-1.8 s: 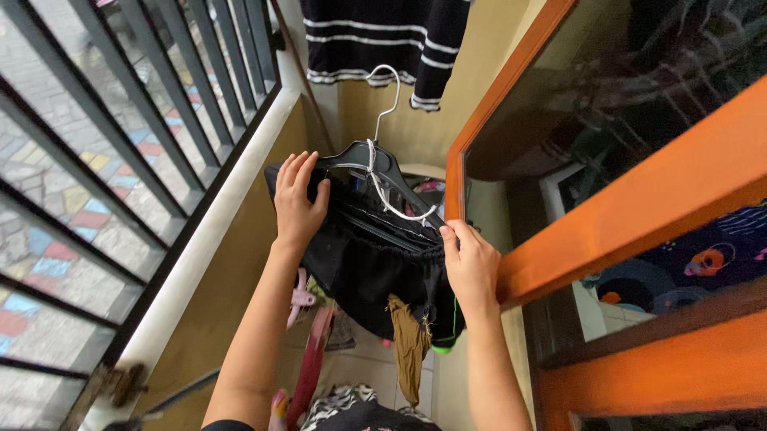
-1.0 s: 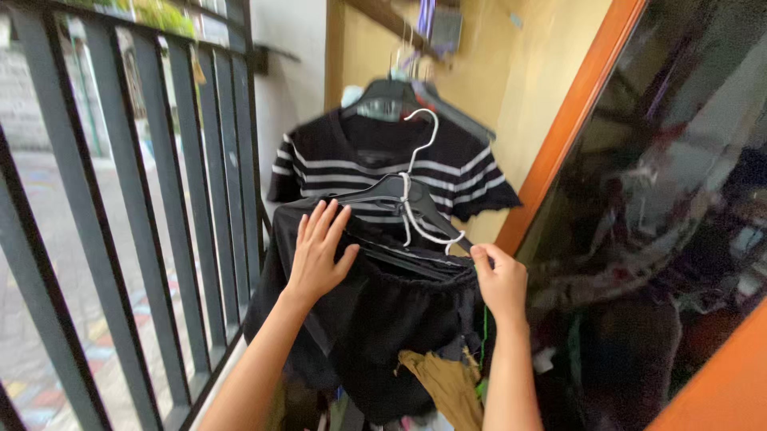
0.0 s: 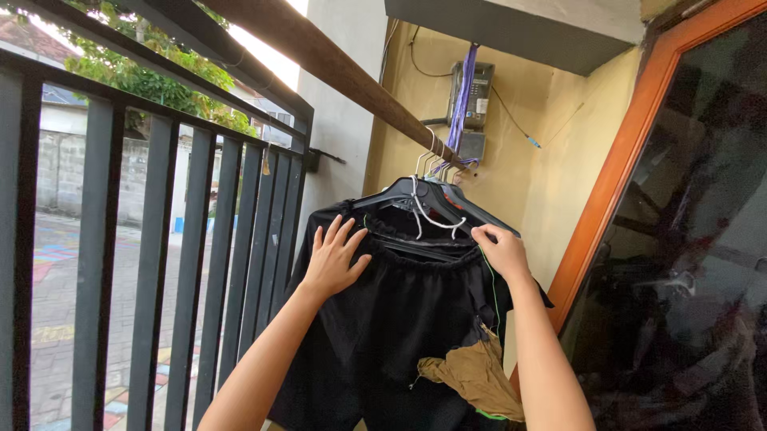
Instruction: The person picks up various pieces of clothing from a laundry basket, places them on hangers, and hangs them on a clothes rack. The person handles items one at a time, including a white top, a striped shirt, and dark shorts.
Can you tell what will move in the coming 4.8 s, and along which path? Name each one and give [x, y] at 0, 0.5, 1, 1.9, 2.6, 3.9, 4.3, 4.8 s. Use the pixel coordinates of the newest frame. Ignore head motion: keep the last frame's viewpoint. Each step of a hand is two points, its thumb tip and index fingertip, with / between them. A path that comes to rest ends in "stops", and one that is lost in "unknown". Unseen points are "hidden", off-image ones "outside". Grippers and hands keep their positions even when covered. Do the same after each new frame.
black shorts with green stripes and tan pocket: [401, 326] [394, 343] [394, 343] [394, 343] hidden hidden hidden hidden
left hand: [367, 257]/[363, 229] [361, 272]/[355, 241] [361, 371]/[353, 328] outside unknown
right hand: [474, 231]/[477, 235] [462, 252]/[471, 233] [416, 348]/[427, 314] outside unknown

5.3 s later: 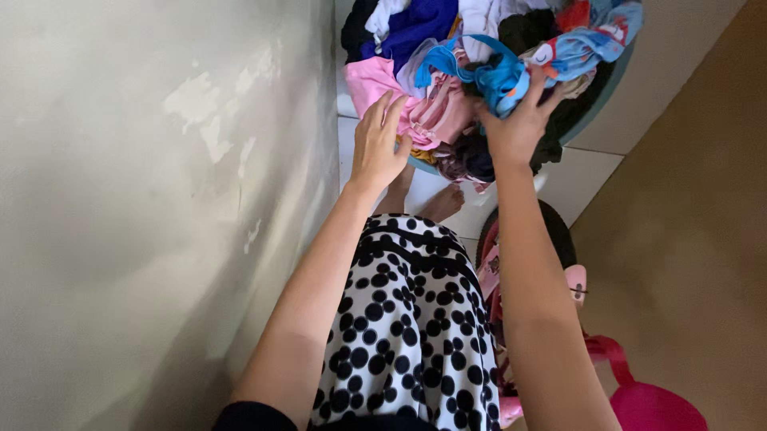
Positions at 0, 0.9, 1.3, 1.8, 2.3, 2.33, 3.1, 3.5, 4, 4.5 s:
olive green garment: [563, 122] [563, 122] [563, 122] [530, 90] [520, 167] [527, 175] outside hidden hidden hidden
light blue patterned garment: [573, 51] [492, 20] outside stops
small black garment: [479, 151] [511, 95] [514, 34] [449, 16] [437, 4] stops
left hand: [407, 136]/[404, 97] [475, 111]/[472, 35] [487, 96]/[492, 59] [416, 70]/[422, 44] [422, 138]/[421, 82] [428, 146]/[426, 89] outside unknown
right hand: [475, 112]/[533, 66] [486, 50]/outside [517, 123]/[546, 80] [509, 154]/[539, 120] [538, 242]/[577, 199] [547, 249]/[586, 207] outside unknown

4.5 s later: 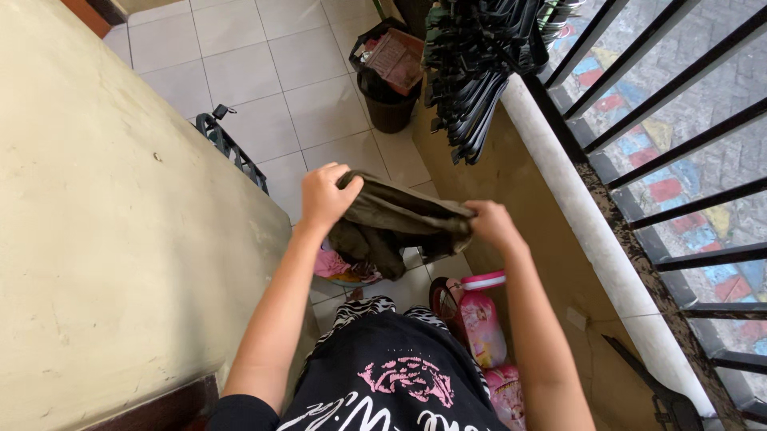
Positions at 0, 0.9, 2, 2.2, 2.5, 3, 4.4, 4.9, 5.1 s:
olive green garment: [393, 223] [380, 195] [378, 28] [376, 45] [367, 73] [375, 76] [314, 215] [338, 208] [353, 207]
black hanger with metal hook: hidden hidden outside outside outside outside [423, 132] [417, 112] [426, 99]
left hand: [357, 177]/[347, 178] [350, 140]/[363, 128] outside outside outside outside [342, 143]/[341, 136] [356, 147]/[354, 130] [363, 142]/[356, 132]
right hand: [473, 220]/[463, 204] [439, 195]/[435, 173] outside outside outside outside [485, 134]/[483, 119] [440, 159]/[448, 151] [391, 182]/[391, 175]

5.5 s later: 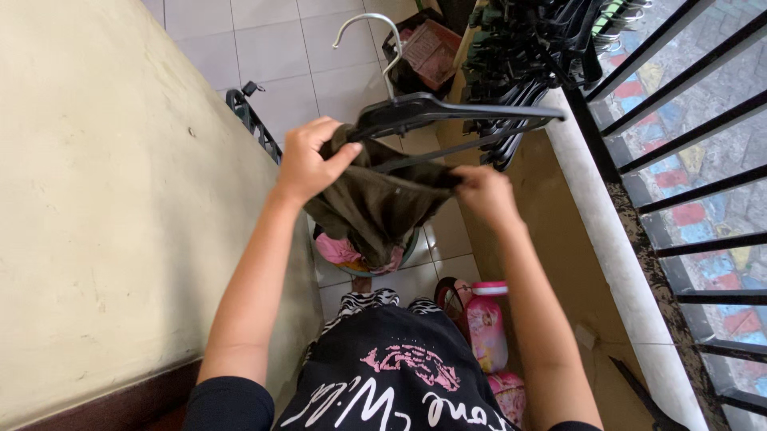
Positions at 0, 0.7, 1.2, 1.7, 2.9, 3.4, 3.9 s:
olive green garment: [378, 201] [394, 188] [407, 210] [457, 233] [531, 349] outside outside
black hanger with metal hook: [407, 114] [412, 139] [417, 146] [492, 156] [628, 398] outside outside
left hand: [356, 146]/[349, 133] [360, 152]/[360, 134] [374, 161]/[363, 147] [420, 163]/[408, 125] [597, 357]/[605, 313] outside outside
right hand: [462, 188]/[458, 170] [504, 143]/[499, 131] [505, 166]/[512, 159] [566, 212]/[572, 228] outside outside outside

